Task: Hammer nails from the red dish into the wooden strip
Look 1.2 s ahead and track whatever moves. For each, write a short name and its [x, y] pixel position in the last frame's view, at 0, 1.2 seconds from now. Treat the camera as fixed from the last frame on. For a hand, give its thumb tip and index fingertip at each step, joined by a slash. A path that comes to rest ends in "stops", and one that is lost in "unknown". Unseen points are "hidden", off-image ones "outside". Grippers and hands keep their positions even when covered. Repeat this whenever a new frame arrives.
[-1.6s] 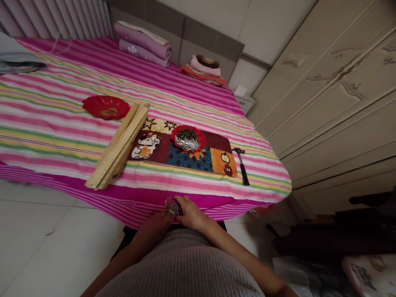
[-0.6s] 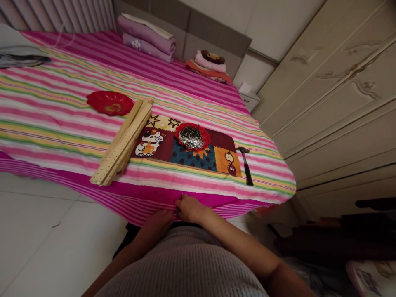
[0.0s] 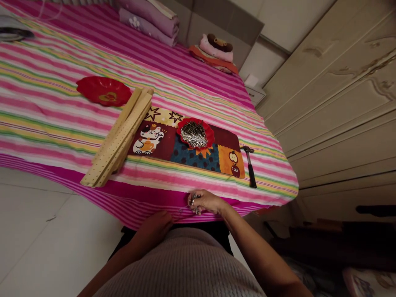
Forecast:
handful of steel nails: [194, 205] [190, 132]
right hand: [189, 205]/[189, 202] [191, 130]/[190, 128]

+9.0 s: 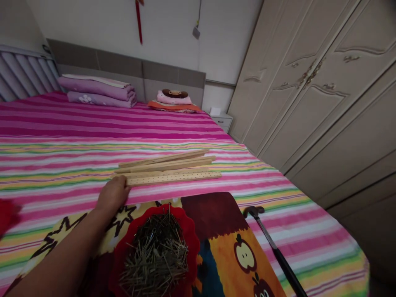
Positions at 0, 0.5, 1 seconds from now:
perforated wooden strip: [168, 177] [178, 181] [178, 284]
left hand: [129, 184]/[127, 184] [135, 193]/[137, 189] unknown

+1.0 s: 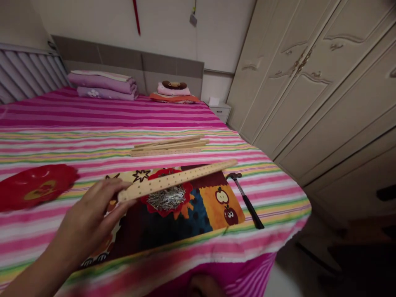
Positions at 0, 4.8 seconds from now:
perforated wooden strip: [176, 179] [160, 234]

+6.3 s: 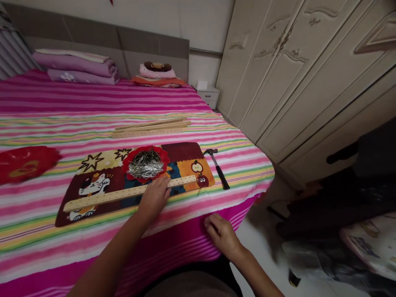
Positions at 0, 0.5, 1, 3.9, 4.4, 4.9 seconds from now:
right hand: [210, 221]/[207, 227] [219, 170]/[219, 165] [218, 170]/[218, 169] [234, 110]/[195, 147] [212, 122]/[196, 152] [199, 138]/[196, 155]

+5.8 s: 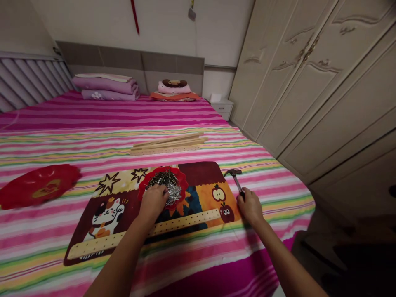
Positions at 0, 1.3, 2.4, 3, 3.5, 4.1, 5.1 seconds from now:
claw hammer with black handle: [239, 188] [237, 187] [245, 199] [240, 217] [245, 224] [246, 230] [248, 234]
small steel nail: hidden [187, 205] [217, 207] [218, 209] [220, 209] hidden hidden
left hand: [167, 193]/[166, 193] [187, 208]/[186, 202] [216, 206]/[219, 208] [217, 206]/[217, 212] [217, 209]/[218, 212] [173, 192]/[173, 195] [197, 208]/[196, 208]
right hand: [242, 194]/[241, 188] [235, 193]/[240, 192] [244, 192]/[241, 198] [247, 231]/[239, 212] [250, 236]/[243, 217] [253, 244]/[246, 227] [253, 245]/[247, 229]

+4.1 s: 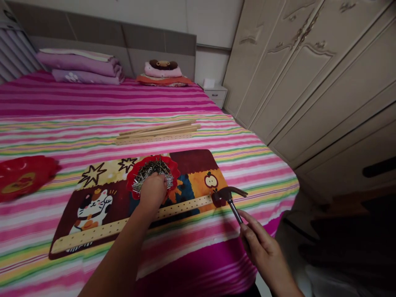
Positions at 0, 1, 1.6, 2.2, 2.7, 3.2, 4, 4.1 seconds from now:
small steel nail: hidden [187, 190] [201, 192] [208, 193] [209, 196] [206, 196] hidden hidden
left hand: [164, 181]/[165, 184] [189, 196]/[188, 196] [205, 194]/[202, 195] [211, 192]/[208, 196] [210, 196]/[208, 195] [206, 196]/[205, 199] [176, 184]/[179, 184] [165, 183]/[167, 183]
right hand: [243, 227]/[237, 212] [244, 227]/[238, 213] [247, 229]/[241, 214] [245, 229]/[239, 215] [244, 230]/[238, 216] [239, 223]/[231, 206] [240, 227]/[235, 211] [241, 228]/[235, 211]

